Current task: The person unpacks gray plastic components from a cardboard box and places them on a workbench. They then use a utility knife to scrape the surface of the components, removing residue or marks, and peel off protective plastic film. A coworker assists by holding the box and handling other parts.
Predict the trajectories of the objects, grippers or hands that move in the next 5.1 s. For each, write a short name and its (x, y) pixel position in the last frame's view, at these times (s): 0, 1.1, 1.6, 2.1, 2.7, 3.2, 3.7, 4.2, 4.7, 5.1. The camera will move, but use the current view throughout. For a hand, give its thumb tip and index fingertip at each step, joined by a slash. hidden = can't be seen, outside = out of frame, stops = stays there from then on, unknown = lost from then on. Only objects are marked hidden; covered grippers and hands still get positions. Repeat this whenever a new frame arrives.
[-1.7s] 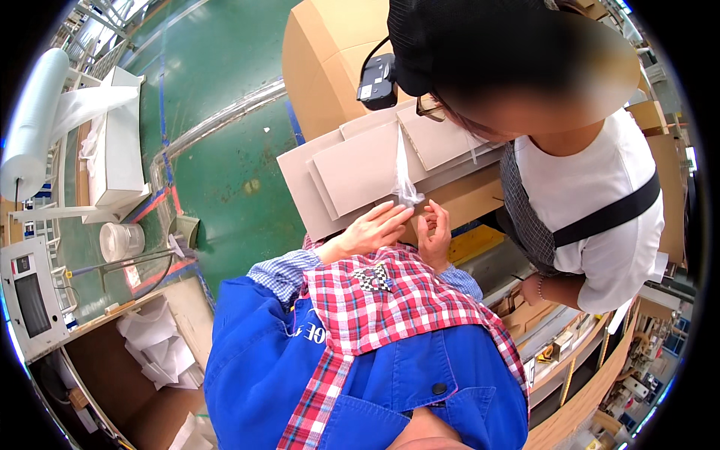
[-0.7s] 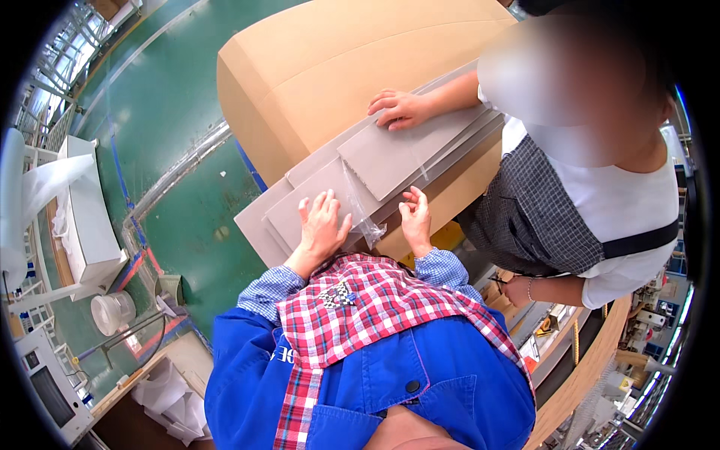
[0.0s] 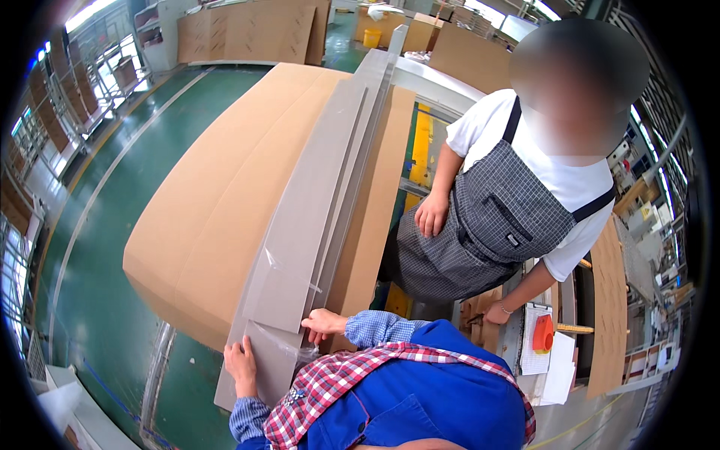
film-tied bundle of narrow gray panels: (318, 186) (299, 216) (275, 213) (367, 85) stops
left hand: (244, 339)/(242, 351) (217, 313)/(210, 326) (199, 300)/(197, 312) (191, 303)/(174, 307) (306, 325)/(286, 334) (305, 333)/(288, 342) (307, 306)/(283, 310) (320, 294)/(296, 305) (324, 266)/(306, 284) (364, 198)/(343, 202)
right hand: (303, 323)/(310, 333) (330, 331)/(324, 316) (338, 330)/(330, 317) (339, 330)/(331, 317) (325, 328)/(320, 312) (399, 336)/(395, 328) (507, 308)/(509, 306) (512, 284)/(515, 283) (498, 243)/(500, 241) (484, 214)/(485, 211)

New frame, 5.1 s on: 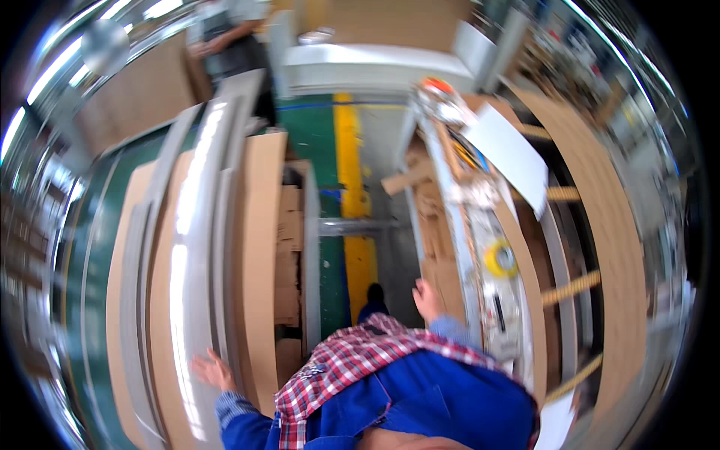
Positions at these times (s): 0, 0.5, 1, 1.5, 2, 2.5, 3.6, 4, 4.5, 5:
small metal scraper blade: hidden hidden hidden (324, 58) (320, 63) (259, 121) (291, 120) (280, 100) (267, 106) (278, 86)
left hand: (209, 350)/(193, 358) (209, 336)/(192, 351) (212, 285)/(201, 302) (220, 244)/(210, 256) (224, 250)/(215, 263) (228, 255)/(216, 274) (257, 253)/(247, 261) (238, 193)/(222, 198) (238, 181)/(221, 184) (238, 183)/(221, 184)
right hand: (413, 291)/(417, 283) (449, 231)/(452, 225) (443, 184)/(444, 180) (345, 77)/(343, 84) (322, 63)/(323, 68) (261, 124)/(260, 128) (293, 122)/(292, 128) (289, 112)/(291, 112) (279, 117)/(272, 116) (288, 99)/(284, 98)

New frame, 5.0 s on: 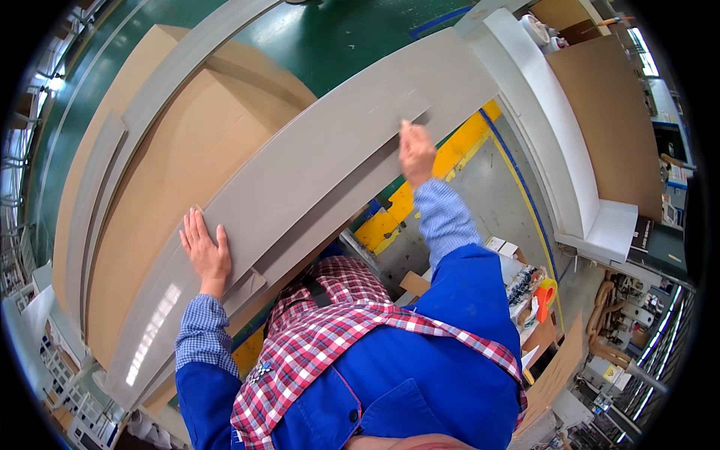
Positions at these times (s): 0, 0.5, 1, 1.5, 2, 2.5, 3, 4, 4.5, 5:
small metal scraper blade: (403, 116) (378, 125) (355, 153) (439, 101) (393, 115) (399, 114) (363, 140) (445, 94) (256, 240) (334, 173)
left hand: (218, 228)/(196, 211) (216, 231)/(195, 214) (216, 231)/(196, 213) (207, 238)/(188, 220) (206, 238)/(188, 220) unknown
right hand: (400, 134)/(398, 126) (385, 145)/(380, 136) (361, 162)/(360, 158) (433, 112)/(432, 110) (401, 131)/(396, 125) (403, 129)/(399, 122) (370, 153)/(363, 144) (446, 103)/(445, 97) (277, 243)/(269, 233) (345, 178)/(343, 175)

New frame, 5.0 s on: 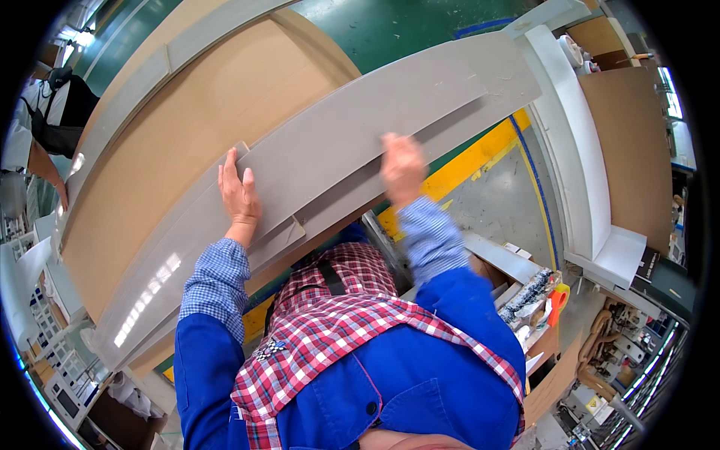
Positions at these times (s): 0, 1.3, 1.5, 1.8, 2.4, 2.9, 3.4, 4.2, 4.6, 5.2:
small metal scraper blade: (385, 136) (441, 103) (311, 184) (328, 171) (241, 233) (371, 152) (355, 164) (338, 169) (253, 236) (324, 193)
right hand: (390, 147)/(388, 144) (442, 115)/(441, 113) (326, 191)/(320, 185) (337, 184)/(336, 182) (261, 237)/(249, 228) (377, 166)/(377, 164) (350, 184)/(352, 179) (339, 184)/(340, 179) (266, 249)/(257, 240) (323, 209)/(324, 197)

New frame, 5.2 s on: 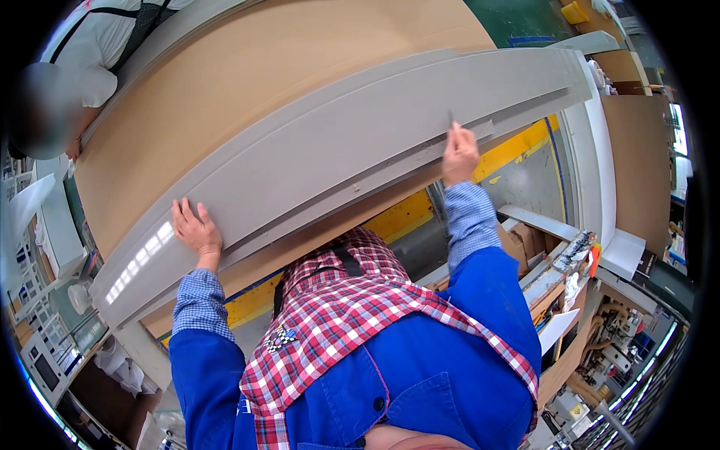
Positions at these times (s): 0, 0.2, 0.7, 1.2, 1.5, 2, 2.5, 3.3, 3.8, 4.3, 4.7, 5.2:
small metal scraper blade: (451, 119) (332, 178) (466, 112) (282, 202) (431, 136) (333, 176) (295, 203) (265, 203) (222, 259) (228, 267) hidden hidden
left hand: (200, 204)/(184, 198) (207, 200)/(189, 193) (177, 227)/(164, 220) (191, 222)/(176, 214) (192, 226)/(180, 214) (186, 229)/(175, 218) (180, 237)/(169, 226) (217, 219)/(204, 215) (233, 276)/(236, 270) (229, 268)/(231, 262) (243, 273)/(240, 264) (234, 255)/(234, 249)
right hand: (447, 133)/(450, 123) (340, 195)/(335, 179) (464, 122)/(463, 123) (303, 209)/(295, 202) (422, 149)/(422, 145) (348, 183)/(342, 176) (309, 215)/(302, 205) (274, 215)/(269, 190) (237, 256)/(214, 244) (232, 264)/(217, 273) (237, 263)/(227, 261) (229, 248)/(221, 241)

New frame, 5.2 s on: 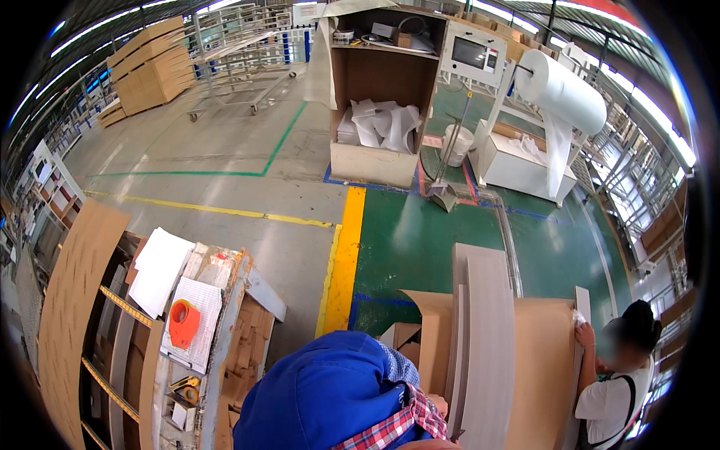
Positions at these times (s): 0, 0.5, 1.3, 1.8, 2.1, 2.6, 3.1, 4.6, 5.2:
small metal scraper blade: hidden hidden outside outside (460, 430) outside outside outside (471, 412)
left hand: (435, 422)/(436, 421) (429, 414)/(430, 409) (492, 369)/(504, 362) (494, 368)/(505, 362) (494, 367)/(505, 362) (493, 369)/(504, 363) (492, 373)/(503, 367) (492, 293)/(499, 291) (491, 296)/(498, 293)
right hand: (444, 425)/(451, 420) (443, 420)/(451, 415) outside outside (445, 438)/(459, 436) outside outside outside (462, 407)/(460, 408)

